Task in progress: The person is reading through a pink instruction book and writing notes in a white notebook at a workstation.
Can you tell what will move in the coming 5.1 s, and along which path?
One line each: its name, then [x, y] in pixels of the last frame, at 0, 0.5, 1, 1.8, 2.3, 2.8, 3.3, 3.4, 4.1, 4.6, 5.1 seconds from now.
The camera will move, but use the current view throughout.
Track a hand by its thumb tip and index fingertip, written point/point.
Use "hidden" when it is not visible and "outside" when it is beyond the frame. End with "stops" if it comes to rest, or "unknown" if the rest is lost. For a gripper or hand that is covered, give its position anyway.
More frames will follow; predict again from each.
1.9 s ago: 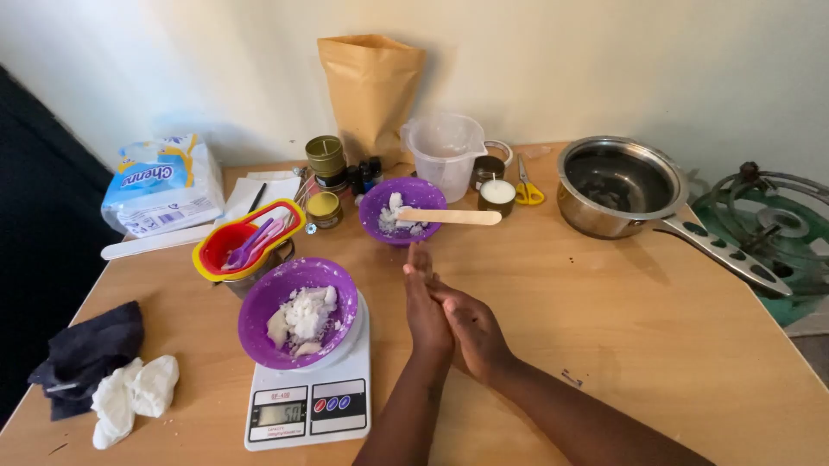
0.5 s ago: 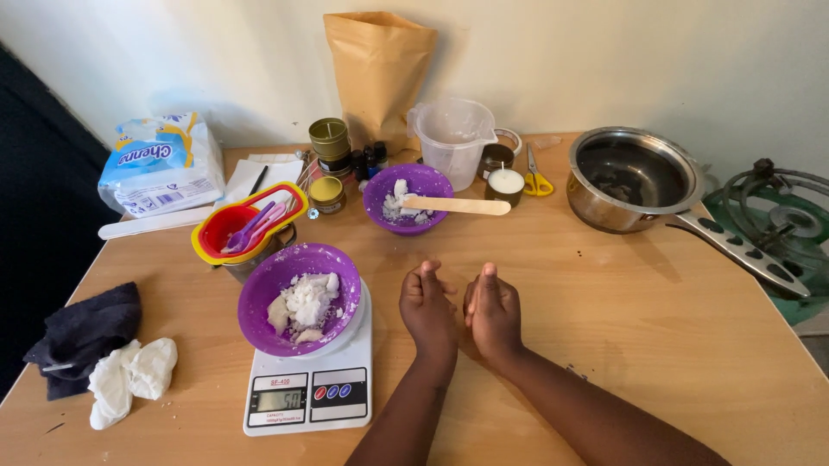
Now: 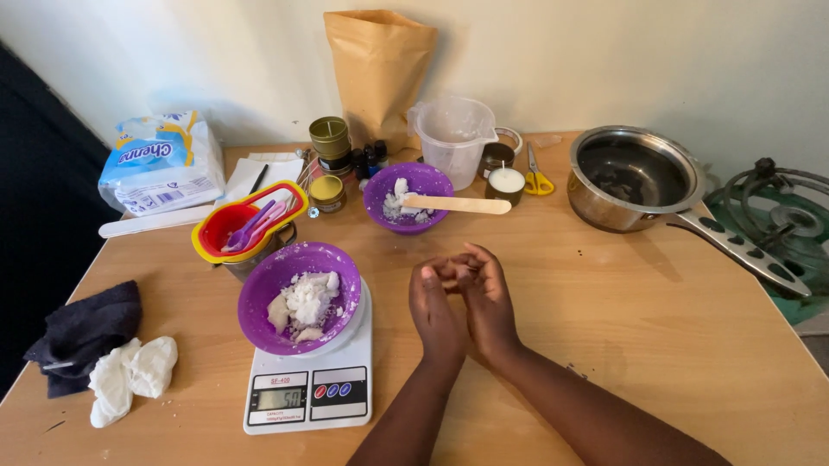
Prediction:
left hand: [418, 266]/[452, 264] [435, 274]/[469, 245] [528, 360]/[545, 343] outside outside outside outside outside outside outside/[610, 464] outside
right hand: [470, 268]/[453, 263] [447, 312]/[424, 262] [549, 328]/[534, 297] outside outside outside outside outside outside outside/[696, 449] [675, 461]/[691, 462]

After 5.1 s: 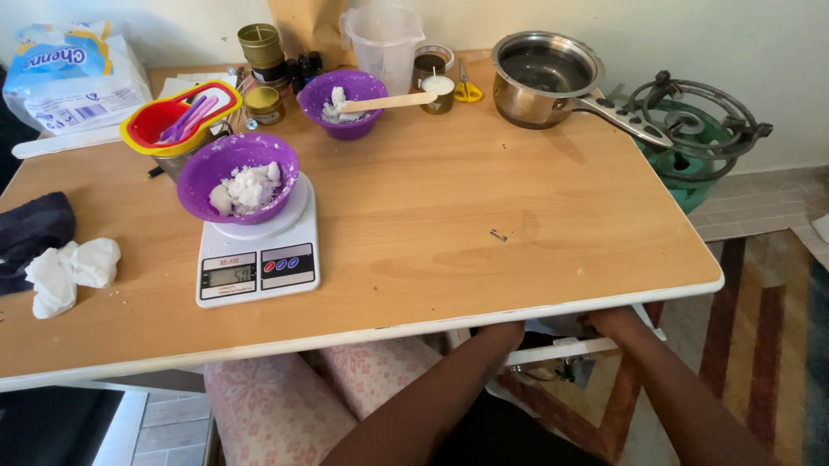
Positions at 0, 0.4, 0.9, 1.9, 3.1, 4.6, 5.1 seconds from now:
white handwritten notebook: hidden [545, 331] [556, 332] [539, 339] [606, 388] [537, 385] [557, 393]
left hand: [553, 310]/[531, 311] [551, 374]/[517, 371] [521, 376]/[518, 383] [523, 314]/[536, 320] [537, 344]/[544, 351] [483, 374]/[479, 355] [497, 370]/[495, 349]
right hand: [580, 291]/[593, 295] [585, 302]/[592, 319] [602, 310]/[614, 335] [556, 324]/[549, 322] [635, 380]/[608, 364] [559, 305]/[553, 278] [564, 310]/[560, 289]

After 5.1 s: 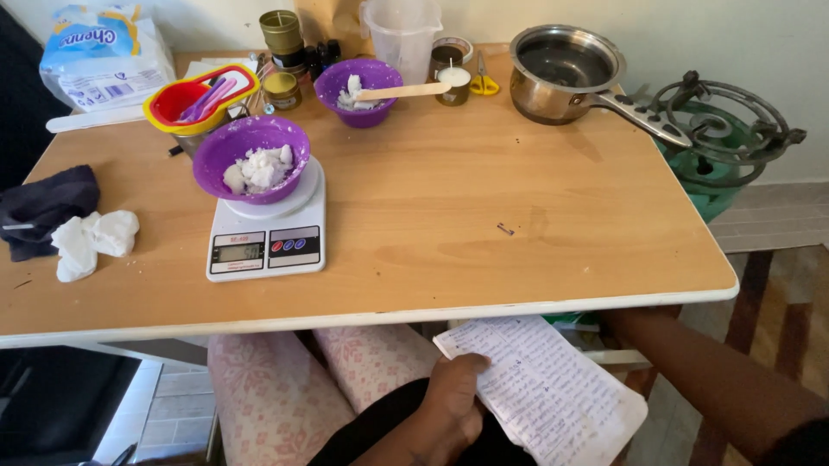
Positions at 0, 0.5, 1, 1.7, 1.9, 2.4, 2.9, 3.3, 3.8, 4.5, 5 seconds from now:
pink exercise book: hidden hidden [535, 334] [543, 344] [552, 343] [554, 355] [536, 353] [527, 354] [564, 356] [441, 253] [439, 239]
white handwritten notebook: [544, 388] [528, 390] [545, 400] [539, 389] [549, 387] [577, 394] [571, 406] [516, 389] [602, 403] [535, 365] [535, 365]
left hand: [487, 362]/[488, 342] [471, 370]/[469, 350] [487, 381]/[483, 362] [499, 368]/[503, 362] [540, 393]/[536, 376] [569, 375]/[564, 366] [560, 382]/[557, 374] [562, 399]/[560, 389] [519, 353]/[575, 388] [422, 294]/[395, 242] [450, 307]/[442, 285]
right hand: [563, 310]/[562, 289] [572, 309]/[571, 293] [644, 384]/[595, 330] [632, 396]/[611, 371] [633, 394]/[625, 377] [633, 400]/[621, 391] [613, 417]/[578, 391] [598, 415]/[566, 394] [725, 322]/[667, 318] [496, 272]/[490, 237] [551, 277]/[554, 263]

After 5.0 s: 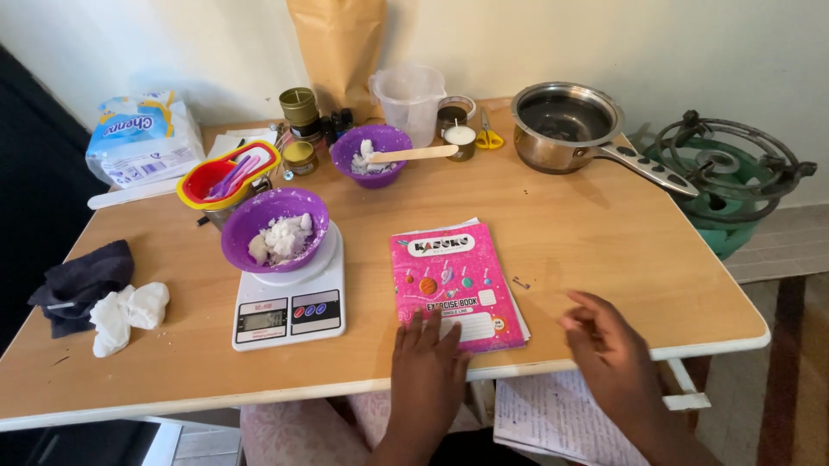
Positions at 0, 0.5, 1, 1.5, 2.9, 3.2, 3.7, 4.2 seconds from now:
white handwritten notebook: [557, 417] [582, 413] [598, 402] [603, 397] [632, 418] [626, 409] [635, 405] [625, 392]
left hand: [470, 359]/[461, 337] [506, 419]/[500, 427] [546, 425]/[529, 415] [541, 410]/[547, 393] [544, 401]/[552, 394] [537, 396]/[542, 384] [558, 385]/[558, 378] [562, 382]/[552, 356]
right hand: [568, 326]/[570, 311] [629, 399]/[653, 418] [649, 379]/[643, 365] [666, 388]/[660, 359] [683, 400]/[665, 361] [677, 396]/[662, 363] [685, 390]/[675, 356] [657, 368]/[660, 362]

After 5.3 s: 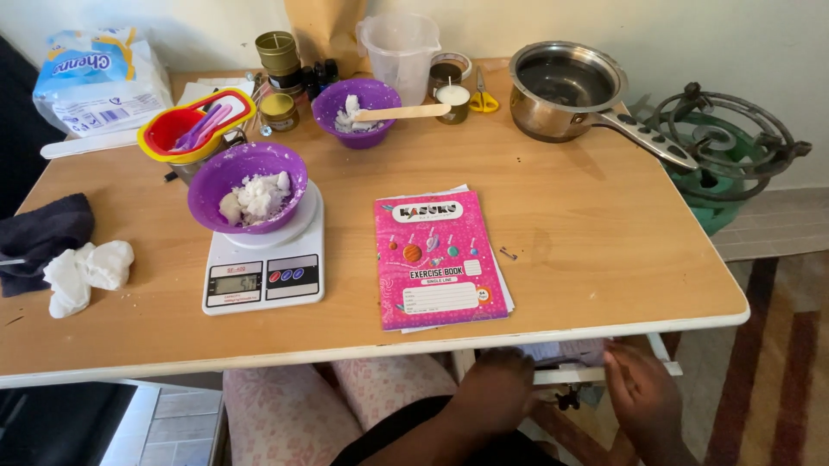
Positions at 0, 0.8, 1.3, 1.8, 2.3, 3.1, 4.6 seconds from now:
pink exercise book: [439, 260] [439, 260] [439, 260] [439, 261] [461, 245] [436, 244] [434, 251]
white-edged desk drawer: [573, 375] [560, 349] hidden hidden hidden hidden hidden
left hand: [545, 401]/[527, 374] [545, 368]/[554, 348] [512, 349]/[515, 308] [458, 339]/[433, 297] [458, 311]/[444, 271] [336, 300]/[371, 271] [366, 309]/[355, 282]
right hand: [611, 361]/[608, 352] [606, 420]/[594, 382] [607, 393]/[591, 379] [550, 385]/[537, 377] [537, 291]/[538, 271] [437, 339]/[427, 304] [517, 263]/[514, 242]

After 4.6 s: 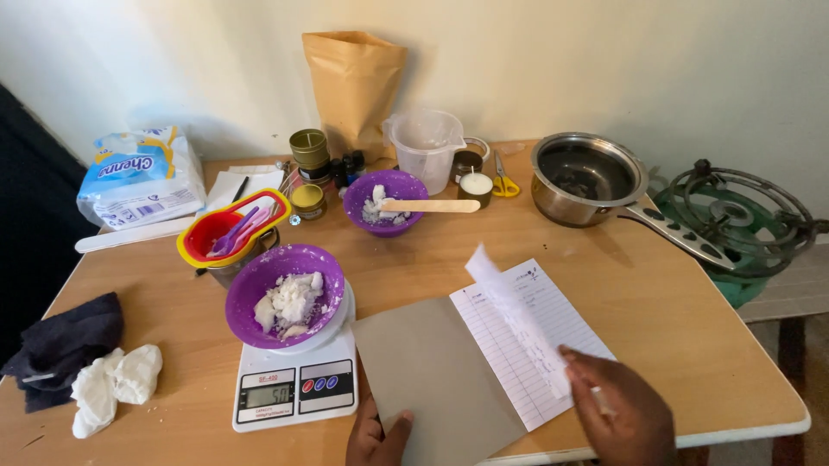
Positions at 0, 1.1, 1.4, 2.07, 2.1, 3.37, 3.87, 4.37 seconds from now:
pink exercise book: [486, 365] [486, 365] [466, 380] [454, 383] [454, 384] outside outside outside
left hand: [406, 416]/[392, 381] [386, 402]/[390, 388] [420, 407]/[428, 413] [419, 401]/[427, 412] [419, 397]/[429, 409] outside outside outside
right hand: [572, 377]/[568, 355] [601, 342]/[602, 342] [524, 420]/[512, 404] [463, 463]/[445, 420] [467, 457]/[448, 417] unknown

